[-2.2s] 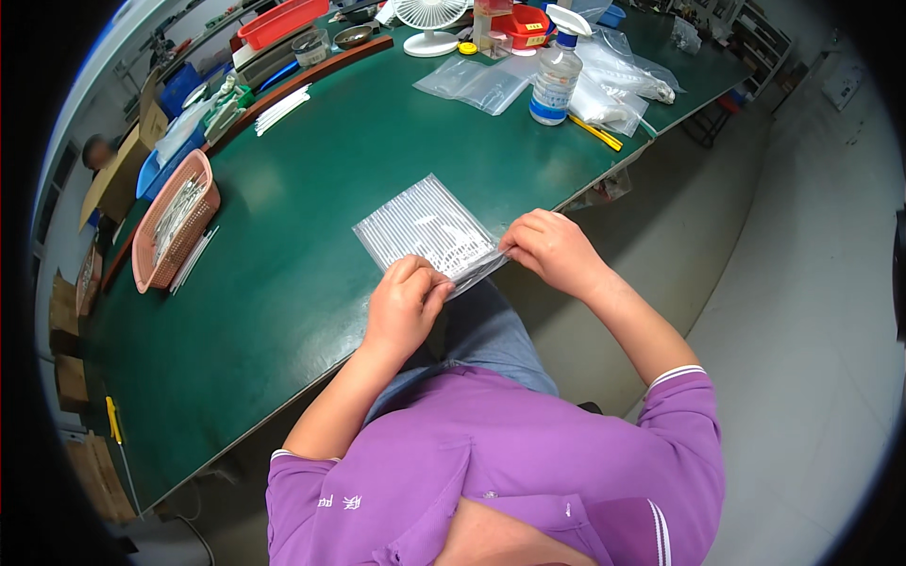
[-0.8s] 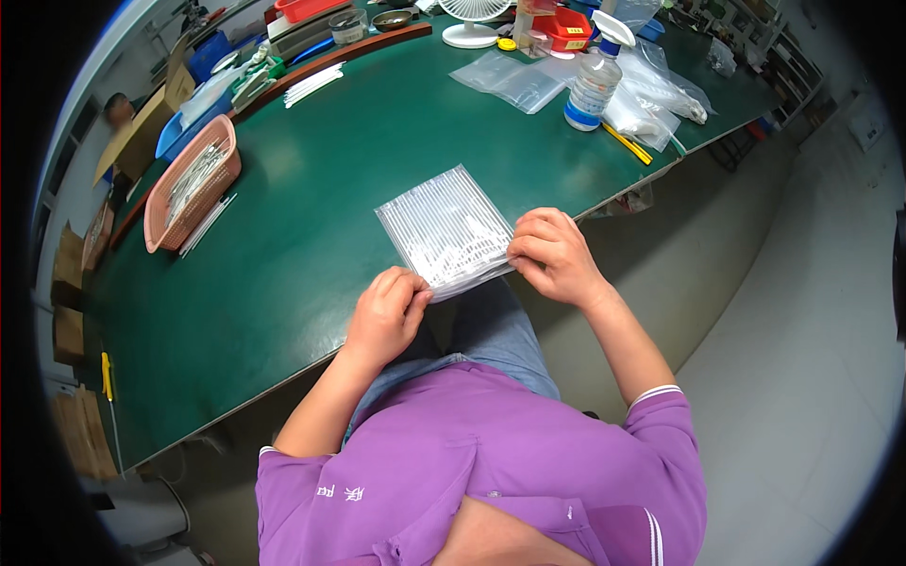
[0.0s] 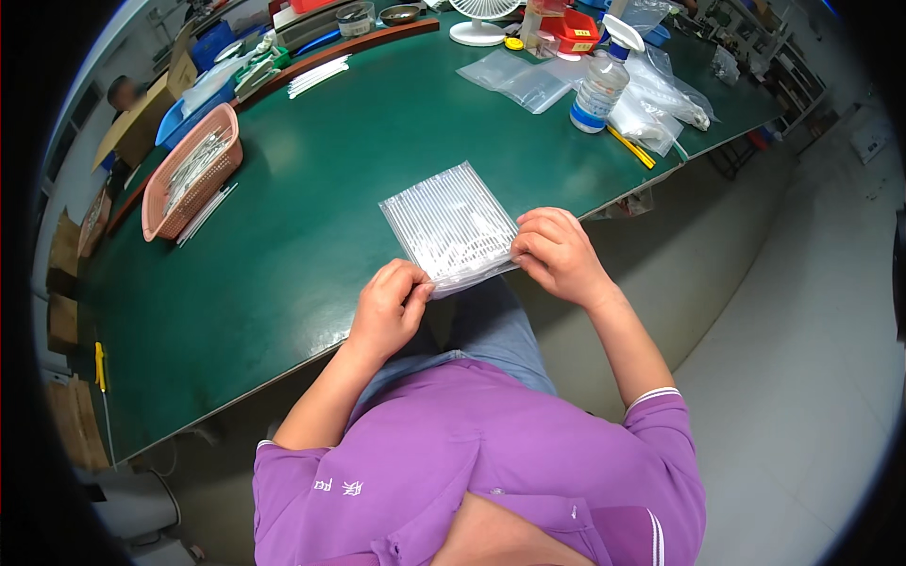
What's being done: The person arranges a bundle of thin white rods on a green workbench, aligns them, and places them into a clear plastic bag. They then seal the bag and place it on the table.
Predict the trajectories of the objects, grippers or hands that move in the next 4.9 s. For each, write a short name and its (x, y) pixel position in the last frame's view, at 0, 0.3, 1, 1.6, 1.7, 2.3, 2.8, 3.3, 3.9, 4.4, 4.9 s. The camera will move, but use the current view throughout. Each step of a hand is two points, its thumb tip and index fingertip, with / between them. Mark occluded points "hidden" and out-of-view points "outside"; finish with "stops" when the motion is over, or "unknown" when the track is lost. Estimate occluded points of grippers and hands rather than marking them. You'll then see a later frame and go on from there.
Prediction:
left hand: (427, 286)/(421, 286) (434, 294)/(429, 289) (464, 310)/(465, 297) (475, 276)/(462, 282) (473, 271)/(459, 277) (469, 262)/(459, 262) (469, 265)/(461, 266) (469, 269)/(460, 269) (472, 278)/(464, 277) (459, 301)/(457, 290) (434, 285)/(433, 281)
right hand: (518, 259)/(521, 250) (514, 264)/(518, 254) (522, 272)/(525, 264) (512, 282)/(509, 279) (512, 288)/(512, 286) (513, 296)/(515, 291) (515, 295)/(511, 293) (501, 292)/(494, 286) (539, 344)/(538, 321) (526, 262)/(529, 255) (526, 261)/(527, 255)

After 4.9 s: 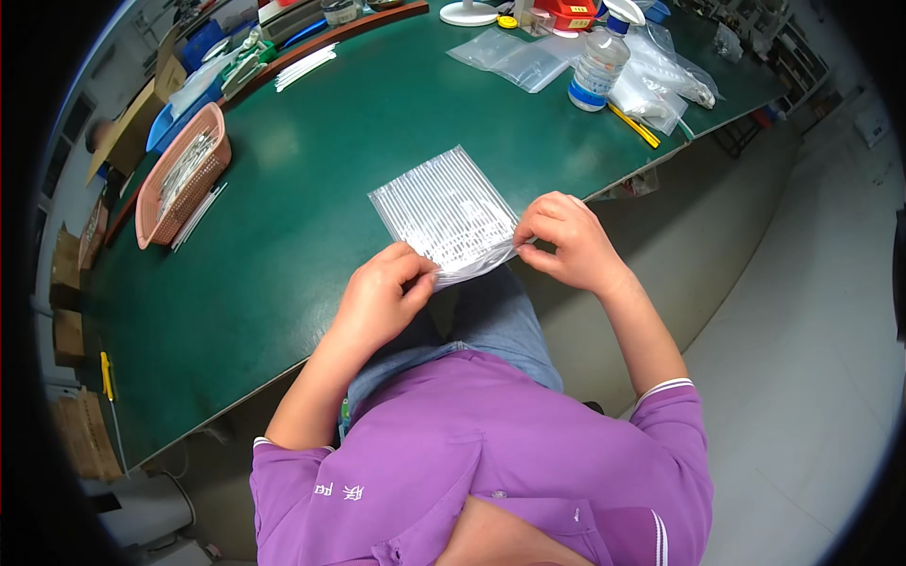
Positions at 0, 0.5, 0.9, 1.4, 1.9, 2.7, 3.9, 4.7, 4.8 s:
left hand: (429, 277)/(428, 273) (436, 292)/(432, 291) (430, 293)/(426, 290) (431, 293)/(424, 285) (436, 293)/(431, 288) (452, 282)/(444, 279) (464, 281)/(457, 275) (473, 276)/(466, 266) (471, 278)/(463, 267)
right hand: (526, 248)/(526, 242) (525, 253)/(528, 246) (519, 254)/(521, 249) (517, 255)/(520, 247) (515, 260)/(518, 252) (505, 269)/(504, 259) (513, 259)/(515, 251) (506, 261)/(508, 253) (505, 259)/(508, 251)

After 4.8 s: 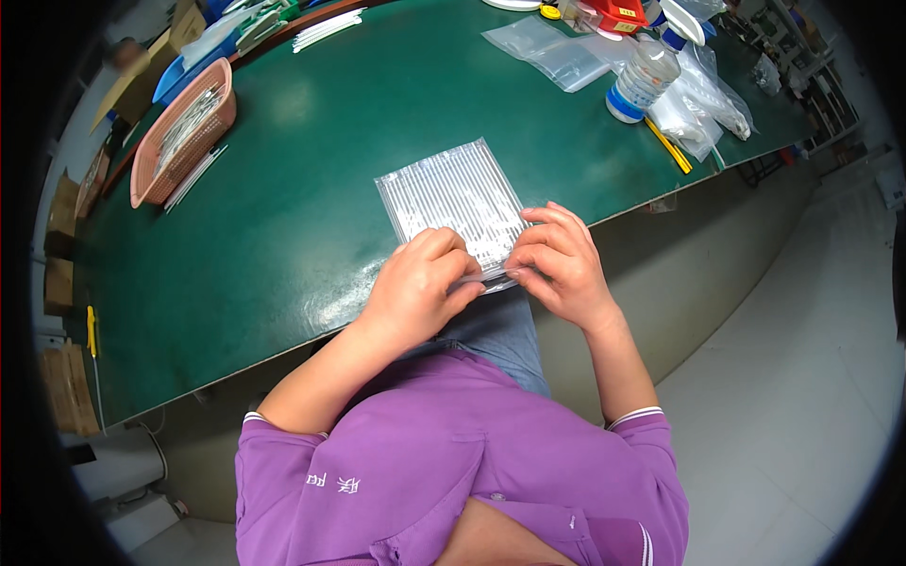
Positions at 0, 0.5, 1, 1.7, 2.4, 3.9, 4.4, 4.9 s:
left hand: (474, 287)/(467, 275) (470, 282)/(461, 276) (465, 283)/(459, 274) (452, 292)/(449, 281) (429, 293)/(426, 287) (432, 296)/(422, 290) (431, 291)/(421, 286) (426, 290)/(418, 284)
right hand: (513, 271)/(518, 264) (507, 273)/(511, 264) (499, 273)/(502, 267) (491, 279)/(494, 271) (486, 280)/(488, 273) (459, 289)/(460, 280) (454, 286)/(461, 274) (454, 283)/(454, 274)

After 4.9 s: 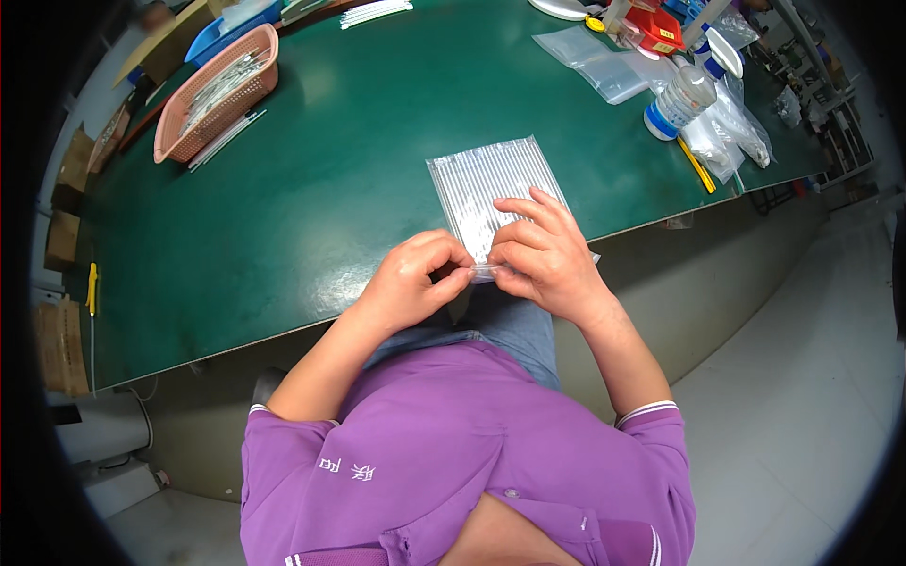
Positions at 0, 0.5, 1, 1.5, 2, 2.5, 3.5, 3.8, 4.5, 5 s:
left hand: (467, 275)/(460, 268) (469, 274)/(464, 270) (474, 280)/(471, 274) (475, 274)/(471, 268) (481, 272)/(473, 268) (474, 277)/(464, 276) (535, 265)/(531, 261) (497, 270)/(497, 266) (412, 284)/(408, 271) (466, 277)/(453, 272)
right hand: (497, 271)/(499, 262) (518, 267)/(522, 261) (517, 276)/(519, 269) (505, 270)/(510, 263) (515, 270)/(522, 263) (584, 255)/(587, 251) (553, 267)/(562, 261) (556, 267)/(565, 261) (538, 286)/(542, 265) (480, 284)/(473, 270)

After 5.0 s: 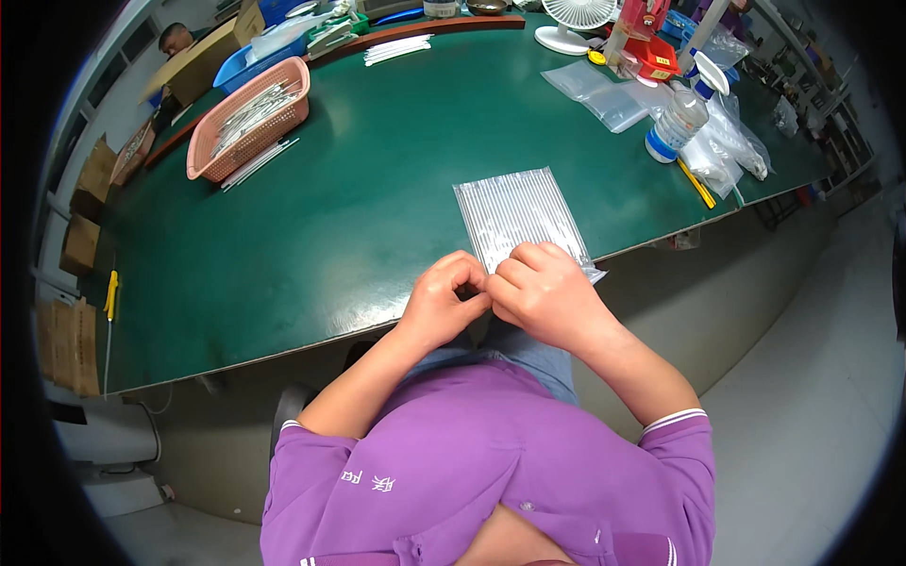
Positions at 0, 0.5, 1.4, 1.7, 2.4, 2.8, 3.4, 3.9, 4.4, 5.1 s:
right hand: (504, 296)/(498, 282) (503, 302)/(489, 283) (510, 295)/(506, 287) (525, 286)/(526, 274) (496, 302)/(486, 287) (534, 275)/(538, 265) (499, 299)/(506, 288) (514, 296)/(517, 283) (529, 294)/(531, 283) (607, 270)/(608, 263)

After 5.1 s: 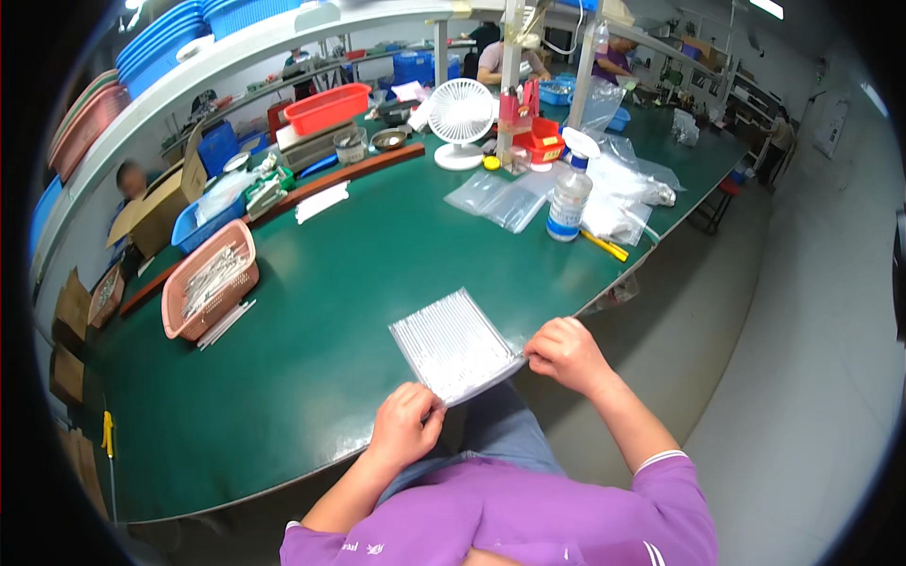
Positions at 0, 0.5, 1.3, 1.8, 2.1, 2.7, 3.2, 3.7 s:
clear plastic bag of white rods: (454, 347) (451, 349) (453, 349) (455, 346) (455, 346) (454, 350) (471, 344) (533, 280)
left hand: (439, 411)/(433, 411) (445, 411)/(439, 401) (457, 412)/(473, 367) (458, 409)/(489, 379) (459, 409)/(480, 384) (467, 442)/(477, 438) (476, 395)/(484, 400) (544, 335)/(555, 340)
right hand: (537, 357)/(535, 352) (504, 387)/(495, 372) (516, 366)/(514, 360) (511, 379)/(505, 366) (530, 364)/(528, 359) (510, 357)/(507, 375) (530, 360)/(520, 365) (591, 291)/(592, 292)

